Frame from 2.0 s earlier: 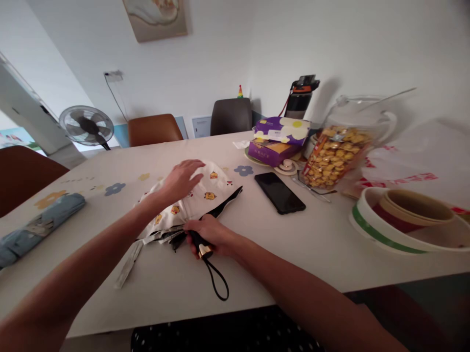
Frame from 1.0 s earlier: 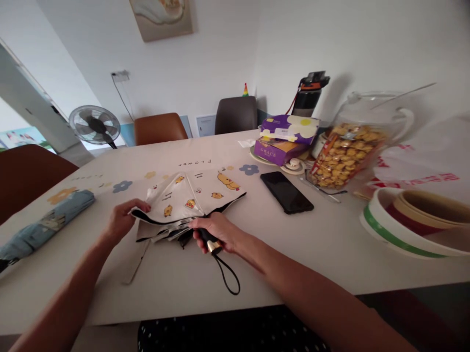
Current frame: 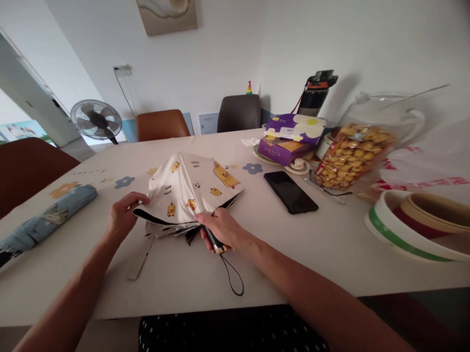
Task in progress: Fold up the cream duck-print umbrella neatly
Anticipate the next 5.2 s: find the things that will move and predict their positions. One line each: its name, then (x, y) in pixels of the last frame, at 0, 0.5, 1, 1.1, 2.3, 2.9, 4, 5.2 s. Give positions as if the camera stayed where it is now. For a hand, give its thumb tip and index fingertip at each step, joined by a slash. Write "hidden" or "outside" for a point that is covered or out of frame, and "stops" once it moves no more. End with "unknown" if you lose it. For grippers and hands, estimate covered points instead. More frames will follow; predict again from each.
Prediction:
cream duck-print folding umbrella: (189, 198) (199, 203) (200, 203) (199, 203) (194, 202) (189, 200) (193, 189) (201, 186)
left hand: (137, 205)/(145, 203) (178, 185)/(187, 173) (186, 187)/(192, 187) (183, 194)/(187, 194) (178, 214)/(188, 218) (157, 192)/(156, 193) (187, 200)/(198, 195) (178, 196)/(172, 183)
right hand: (196, 215)/(203, 229) (206, 224)/(213, 233) (203, 227)/(211, 236) (203, 228)/(208, 233) (196, 219)/(202, 226) (197, 224)/(207, 229) (195, 226)/(198, 222) (199, 218)/(207, 221)

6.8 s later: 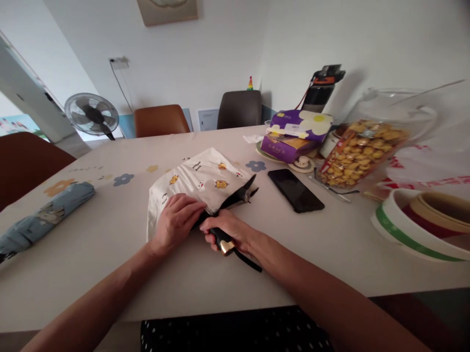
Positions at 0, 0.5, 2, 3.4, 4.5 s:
cream duck-print folding umbrella: (200, 190) (204, 182) (218, 180) (227, 166) (219, 180)
left hand: (199, 210)/(205, 205) (193, 208)/(199, 200) (210, 192)/(224, 177) (188, 161)/(203, 158) (185, 178)/(182, 169)
right hand: (200, 227)/(207, 229) (201, 206)/(208, 220) (219, 194)/(221, 203) (225, 200)/(230, 206) (216, 203)/(220, 207)

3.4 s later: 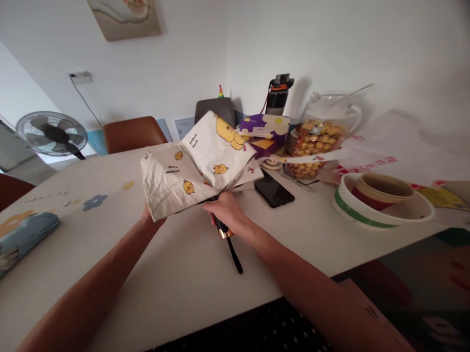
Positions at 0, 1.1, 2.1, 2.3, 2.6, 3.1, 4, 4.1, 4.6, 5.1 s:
cream duck-print folding umbrella: (203, 174) (197, 188) (199, 189) (200, 185) (202, 173) (204, 187) (204, 192) (203, 193) (203, 187) (201, 178)
left hand: (161, 174)/(178, 169) (164, 191)/(160, 182) (185, 187)/(185, 172) (162, 178)/(166, 182) (169, 182)/(168, 184) (165, 193)/(163, 193) (229, 175)/(236, 178) (226, 168)/(231, 172) (187, 172)/(187, 171) (190, 159)/(199, 161)
right hand: (206, 207)/(210, 213) (196, 212)/(200, 215) (197, 210)/(204, 212) (200, 206)/(207, 208) (202, 201)/(209, 207) (198, 208)/(200, 211) (192, 216)/(202, 218) (192, 216)/(201, 219) (194, 208)/(202, 212) (191, 215)/(199, 221)

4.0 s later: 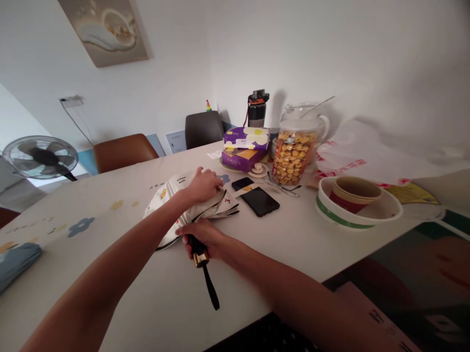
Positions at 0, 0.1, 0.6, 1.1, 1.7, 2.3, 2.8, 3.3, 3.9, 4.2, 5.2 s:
cream duck-print folding umbrella: (189, 207) (188, 208) (186, 203) (184, 194) (195, 199) (200, 196) hidden hidden (197, 200) (193, 199) (183, 199)
left hand: (214, 188)/(222, 189) (210, 181)/(216, 184) (170, 190)/(170, 188) (172, 176)/(183, 177) (173, 176)/(168, 176) (203, 183)/(207, 167) (211, 248)/(221, 237) (201, 223)/(211, 208) (192, 173)/(197, 180) (185, 181)/(205, 170) (137, 219)/(134, 220)
right hand: (177, 233)/(186, 235) (176, 234)/(185, 236) (178, 225)/(186, 229) (174, 233)/(182, 239) (175, 227)/(184, 228) (180, 216)/(178, 217) unknown

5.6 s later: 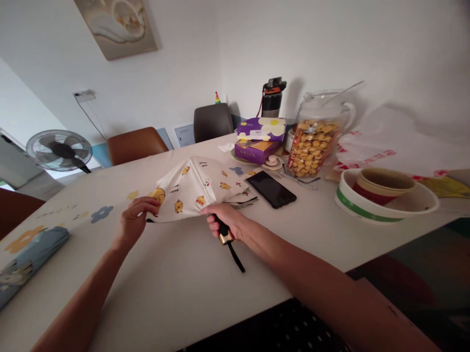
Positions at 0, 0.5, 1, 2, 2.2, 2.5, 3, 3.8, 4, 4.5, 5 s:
cream duck-print folding umbrella: (200, 191) (205, 186) (204, 186) (191, 203) (182, 205) (202, 185) (194, 197) (212, 199) (214, 199) (200, 195) (200, 195)
left hand: (152, 209)/(155, 215) (152, 215)/(164, 210) (201, 201)/(204, 194) (154, 178)/(164, 186) unknown
right hand: (199, 211)/(208, 212) (205, 214)/(212, 215) (200, 220)/(206, 220) (190, 232)/(198, 231) (183, 244)/(193, 242) (193, 218)/(202, 223) (185, 231)/(192, 232) (196, 222)/(197, 221) (194, 222)/(197, 222) (193, 220)/(200, 222) (197, 209)/(203, 213)

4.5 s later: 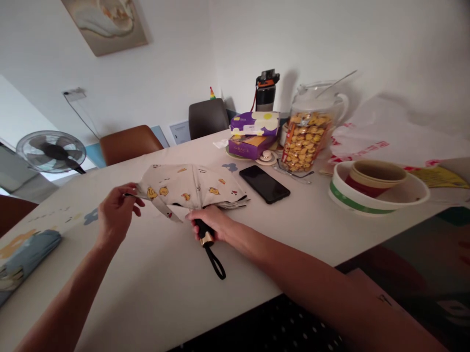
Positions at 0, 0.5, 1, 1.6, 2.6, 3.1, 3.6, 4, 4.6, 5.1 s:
cream duck-print folding umbrella: (192, 193) (193, 193) (190, 194) (188, 193) (197, 192) (194, 179) (191, 197) (203, 200) (204, 197) (194, 194)
left hand: (136, 197)/(136, 194) (142, 209)/(143, 204) unknown
right hand: (186, 219)/(192, 221) (189, 207)/(196, 212) (193, 216)/(198, 217) (190, 221)/(197, 222) (189, 228)/(194, 230) (178, 224)/(181, 225) (180, 229)/(185, 232) (183, 222)/(188, 223) (184, 224)/(189, 225) (185, 220)/(190, 221)

